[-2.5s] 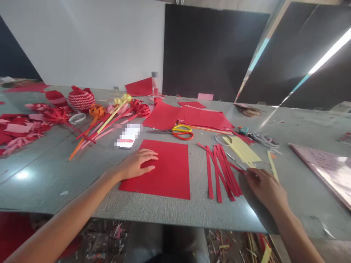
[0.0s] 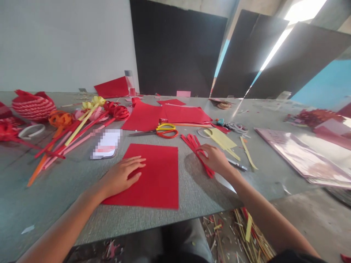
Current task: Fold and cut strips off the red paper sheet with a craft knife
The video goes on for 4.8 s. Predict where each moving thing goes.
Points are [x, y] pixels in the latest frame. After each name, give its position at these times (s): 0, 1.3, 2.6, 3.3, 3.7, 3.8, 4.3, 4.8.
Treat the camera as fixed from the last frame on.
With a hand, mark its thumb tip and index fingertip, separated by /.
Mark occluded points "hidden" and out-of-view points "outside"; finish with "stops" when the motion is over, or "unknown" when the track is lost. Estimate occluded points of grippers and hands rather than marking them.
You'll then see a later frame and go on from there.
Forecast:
red paper sheet: [148, 174] [156, 197] [156, 173] [158, 170] stops
left hand: [141, 174]/[146, 168] [123, 209]/[123, 193] [155, 204]/[160, 203] [158, 194]/[151, 200] [158, 194]/[150, 200] [158, 194]/[150, 200] [157, 194]/[151, 200] [168, 195]/[170, 195]
right hand: [201, 153]/[196, 152] [189, 224]/[183, 221] [176, 197]/[174, 200] [176, 192]/[184, 194] [177, 192]/[185, 194] [176, 192]/[184, 194] [175, 191]/[184, 192] [176, 188]/[185, 191]

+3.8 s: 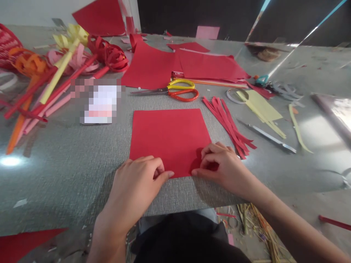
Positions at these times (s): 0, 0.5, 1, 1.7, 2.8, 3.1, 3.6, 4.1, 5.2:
left hand: [168, 171]/[159, 179] [167, 173]/[159, 179] [182, 175]/[185, 175] [182, 170]/[180, 174] [180, 172]/[180, 176] [179, 172]/[178, 178] [183, 168]/[176, 174] [188, 168]/[186, 172] [192, 165]/[189, 170]
right hand: [192, 171]/[202, 173] [191, 170]/[202, 172] [192, 168]/[203, 170] [204, 165]/[211, 170] [204, 166]/[209, 169] [204, 166]/[211, 169] [203, 164]/[210, 168] [205, 162]/[211, 166] [209, 160]/[213, 165]

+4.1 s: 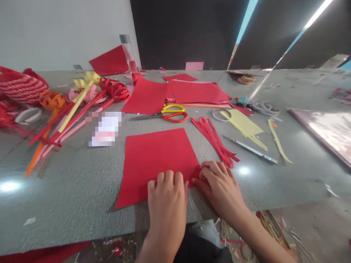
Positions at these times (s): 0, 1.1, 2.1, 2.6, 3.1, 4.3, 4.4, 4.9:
left hand: [180, 183]/[179, 187] [184, 180]/[182, 185] [189, 181]/[184, 186] [189, 180]/[182, 184] [186, 181]/[183, 183] [132, 199]/[127, 210] [132, 199]/[127, 210] [165, 227]/[173, 207]
right hand: [196, 176]/[201, 181] [199, 175]/[203, 180] [204, 177]/[207, 182] [204, 175]/[206, 174] [209, 196]/[194, 186] [178, 230]/[180, 192] [178, 228]/[181, 191] [182, 223]/[179, 193]

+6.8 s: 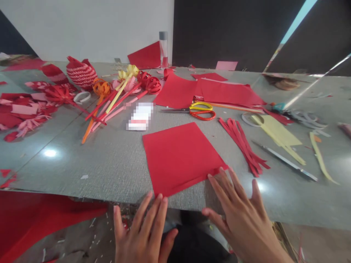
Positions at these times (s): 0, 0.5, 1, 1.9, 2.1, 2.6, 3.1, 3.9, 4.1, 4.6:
red paper sheet: [181, 156] [173, 152] [175, 147] [172, 139] stops
silver craft knife: [286, 161] [286, 161] [280, 154] [224, 187] [229, 182] [228, 184] [229, 182] [225, 174] [225, 173] [219, 163]
left hand: [173, 224]/[170, 199] [206, 156]/[207, 151] [204, 146]/[205, 132] [208, 151]/[202, 132] [210, 156]/[202, 132] stops
right hand: [202, 210]/[209, 177] [199, 155]/[200, 141] [281, 156]/[278, 153] [250, 209]/[230, 190] [245, 200]/[229, 186] [245, 205]/[227, 189] [247, 203]/[233, 188] [246, 197]/[228, 176] [242, 192]/[226, 173] [234, 181]/[220, 164]

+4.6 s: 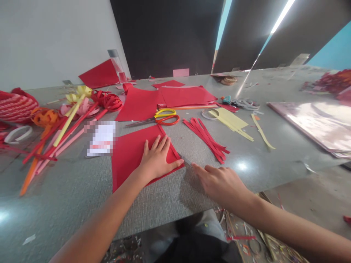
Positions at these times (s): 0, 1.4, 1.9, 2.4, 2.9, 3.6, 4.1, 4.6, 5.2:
red paper sheet: [142, 156] [142, 156] [142, 156] [143, 156] [142, 158] [140, 162] [142, 164] stops
silver craft knife: [191, 165] [177, 147] [175, 143] [169, 135] [168, 132] [167, 126] [172, 133] stops
single red paper strip: hidden hidden hidden hidden hidden [166, 152] [172, 159] [202, 173] [206, 157]
right hand: [207, 177]/[193, 165] [186, 153]/[179, 145] [182, 148]/[177, 142] [177, 140]/[174, 137] [173, 135]/[171, 132] [173, 135]/[168, 131] [166, 151]/[167, 153] [200, 177]/[191, 176] [197, 150]/[191, 144]

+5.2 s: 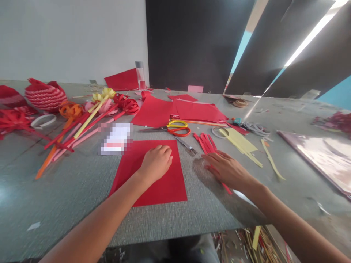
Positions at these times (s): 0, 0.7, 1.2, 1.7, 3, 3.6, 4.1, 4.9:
red paper sheet: [152, 170] [151, 170] [159, 171] [160, 169] [169, 192] [168, 183] stops
silver craft knife: [186, 146] [186, 145] [203, 130] hidden [217, 146] stops
left hand: [171, 156]/[171, 154] [187, 170]/[183, 168] [191, 188]/[190, 180] [190, 179]/[190, 177] [155, 244]/[167, 237] [161, 216]/[158, 223] [161, 214]/[155, 222] [196, 241]/[192, 219]
right hand: [206, 165]/[200, 158] [191, 152]/[189, 151] [213, 141]/[207, 135] unknown

